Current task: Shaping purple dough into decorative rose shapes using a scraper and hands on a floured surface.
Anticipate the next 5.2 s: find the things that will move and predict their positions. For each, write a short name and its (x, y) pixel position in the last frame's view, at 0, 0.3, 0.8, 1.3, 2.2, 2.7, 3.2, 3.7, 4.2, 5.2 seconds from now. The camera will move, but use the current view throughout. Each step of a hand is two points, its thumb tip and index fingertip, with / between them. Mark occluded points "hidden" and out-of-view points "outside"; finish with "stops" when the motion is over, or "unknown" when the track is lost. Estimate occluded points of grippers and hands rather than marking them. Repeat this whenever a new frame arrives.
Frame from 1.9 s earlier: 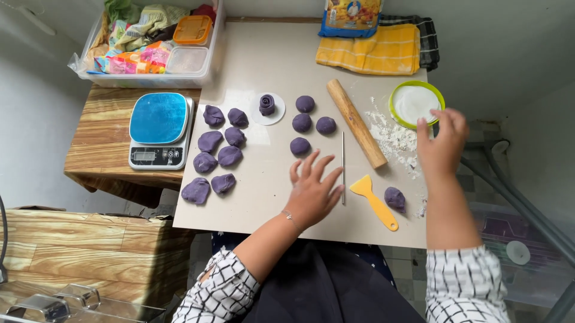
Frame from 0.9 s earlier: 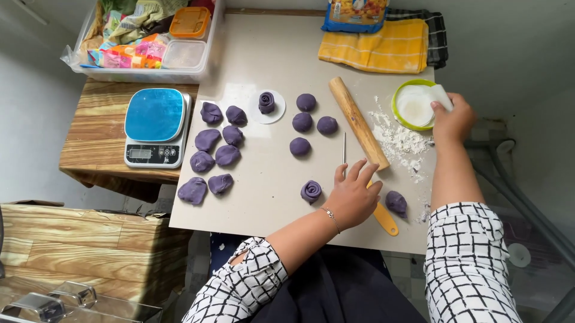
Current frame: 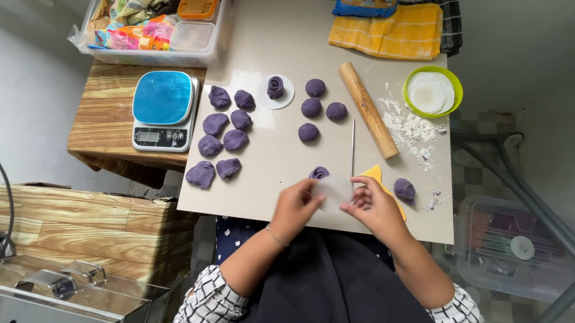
round white paper liner: (332, 193) (280, 190) (283, 187) (270, 181) stops
yellow plastic scraper: (381, 186) (376, 193) (375, 193) (378, 198) (337, 195) (337, 196) (328, 189) (327, 190) (333, 183) (338, 186)
left hand: (321, 197)/(320, 183) (274, 189)/(271, 170) (289, 197)/(293, 188) (305, 191)/(304, 176) (316, 188)/(325, 166) (298, 173)/(309, 159) (298, 174)/(314, 160) (298, 174)/(313, 162) (298, 174)/(313, 163) (317, 186)/(319, 165)
right hand: (343, 206)/(355, 178) (388, 213)/(402, 212) (387, 210)/(401, 207) (400, 215)/(405, 208) (357, 206)/(358, 198) (363, 201)/(359, 201) (354, 194)/(352, 196) (354, 193)/(352, 196) (361, 191)/(361, 191) (360, 194)/(354, 187)

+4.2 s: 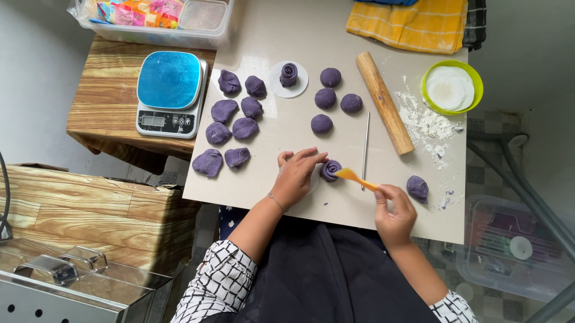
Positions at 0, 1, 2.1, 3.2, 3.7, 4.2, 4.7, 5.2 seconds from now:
purple dough rose: (331, 170) (331, 169) (329, 168) (295, 176) (296, 176) (299, 176) stops
yellow plastic scraper: (358, 180) (356, 184) (352, 182) (319, 188) (320, 188) (323, 189) stops
left hand: (310, 167)/(326, 156) (329, 180)/(332, 158) (323, 177)/(327, 157) (292, 187)/(292, 166) (293, 188)/(293, 166) (294, 188)/(295, 166) (296, 192)/(296, 165) (299, 192)/(298, 165)
right hand: (376, 188)/(377, 188) (374, 190)/(368, 183) (371, 188)/(363, 180) (334, 189)/(328, 184) (334, 190)/(328, 185) (337, 191)/(331, 185) stops

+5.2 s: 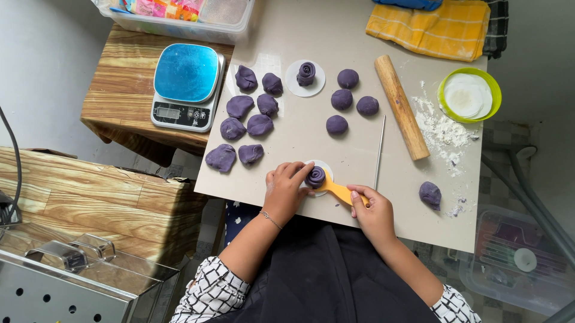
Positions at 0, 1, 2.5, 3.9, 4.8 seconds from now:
purple dough rose: (315, 177) (315, 178) (316, 179) (314, 176) (305, 169)
round white paper liner: (318, 178) (318, 178) (316, 177) (314, 177) (305, 171)
yellow plastic scraper: (339, 190) (341, 193) (351, 168) (349, 171) (357, 166)
left hand: (312, 192)/(312, 165) (308, 193)/(304, 165) (325, 195)/(312, 169) (308, 200)/(306, 190) (320, 207)/(310, 189)
right hand: (354, 192)/(348, 188) (359, 195)/(354, 191) (354, 182)/(347, 182) (352, 183)/(346, 181) (359, 181)/(352, 179)

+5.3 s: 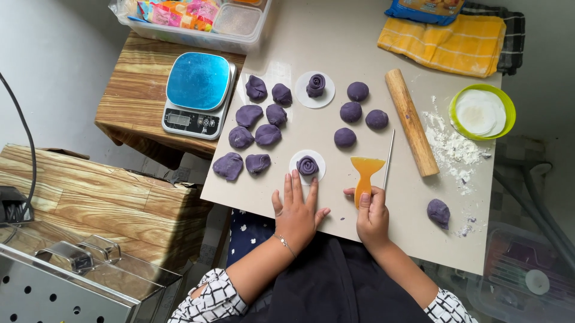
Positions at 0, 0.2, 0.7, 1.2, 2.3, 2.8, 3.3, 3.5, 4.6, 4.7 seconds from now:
purple dough rose: (307, 166) (306, 149) (305, 121) stops
round white paper liner: (307, 168) (306, 151) (305, 123) stops
yellow plastic scraper: (365, 179) (365, 179) (364, 179) (364, 178) (409, 181) (410, 194) (412, 194) (410, 193) (369, 237) (354, 228)
left hand: (330, 210)/(315, 180) (332, 191)/(314, 163) (338, 161)/(313, 135) (335, 160)/(316, 135) (329, 177)/(313, 152) (336, 216)/(312, 178) (349, 229)/(313, 179) (349, 228)/(312, 178) (320, 211)/(309, 177) (321, 210)/(310, 176)
right hand: (369, 194)/(361, 192) (368, 194)/(361, 191) (369, 193)/(361, 192) (369, 192)/(362, 191) (408, 207)/(412, 193) (409, 218)/(415, 200) (410, 219)/(418, 201) (410, 220)/(416, 200) (381, 249)/(378, 239) (361, 242)/(361, 233)

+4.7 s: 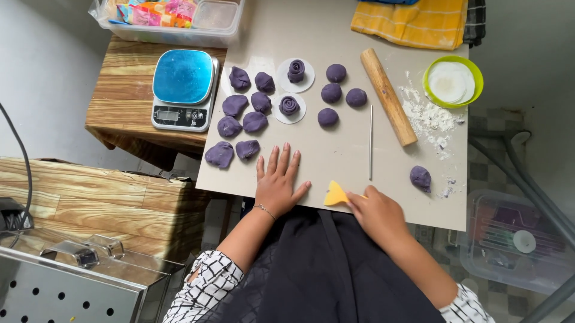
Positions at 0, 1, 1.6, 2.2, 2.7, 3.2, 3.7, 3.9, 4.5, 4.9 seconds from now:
yellow plastic scraper: (342, 196) (345, 153) (345, 144) (342, 153) (326, 162) (280, 139) (283, 149) (322, 163) (411, 166) (412, 166)
thin metal rod: (371, 143) (371, 134) (370, 131) (371, 139) stops
left hand: (310, 183)/(298, 153) (313, 170)/(301, 144) (312, 170)/(301, 144) (309, 170)/(299, 146) (279, 175)/(282, 168) (277, 178)/(277, 169) (278, 178)/(277, 166) (278, 178)/(278, 165) (282, 177)/(283, 160) (283, 178)/(283, 161)
right hand: (350, 207)/(350, 200) (351, 155)/(356, 157) (351, 149)/(357, 150) (346, 158)/(350, 159) (331, 167)/(337, 167) (287, 140)/(290, 138) (288, 151)/(291, 148) (327, 163)/(331, 162) (412, 180)/(418, 175) (422, 177)/(415, 183)

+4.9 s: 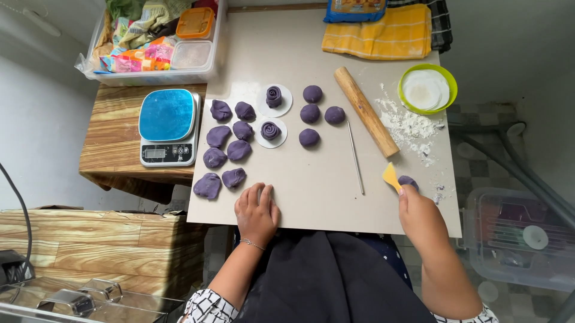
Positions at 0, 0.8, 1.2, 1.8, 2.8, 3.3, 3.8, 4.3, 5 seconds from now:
yellow plastic scraper: (394, 181) (354, 210) (395, 206) (399, 214) (411, 189) (488, 193) (381, 178) (380, 185) (380, 185)
left hand: (270, 204)/(269, 188) (307, 211)/(309, 187) (307, 212)/(307, 188) (306, 213)/(307, 188) (307, 213)/(307, 189) (306, 211)/(306, 187) (306, 211)/(306, 187) (296, 212)/(301, 196) (258, 184)/(256, 173)
right hand: (404, 192)/(400, 197) (364, 224)/(357, 210) (405, 223)/(399, 206) (412, 229)/(405, 214) (420, 206)/(418, 188) (475, 217)/(494, 195) (382, 188)/(389, 177) (347, 207)/(349, 207) (289, 204)/(285, 181)

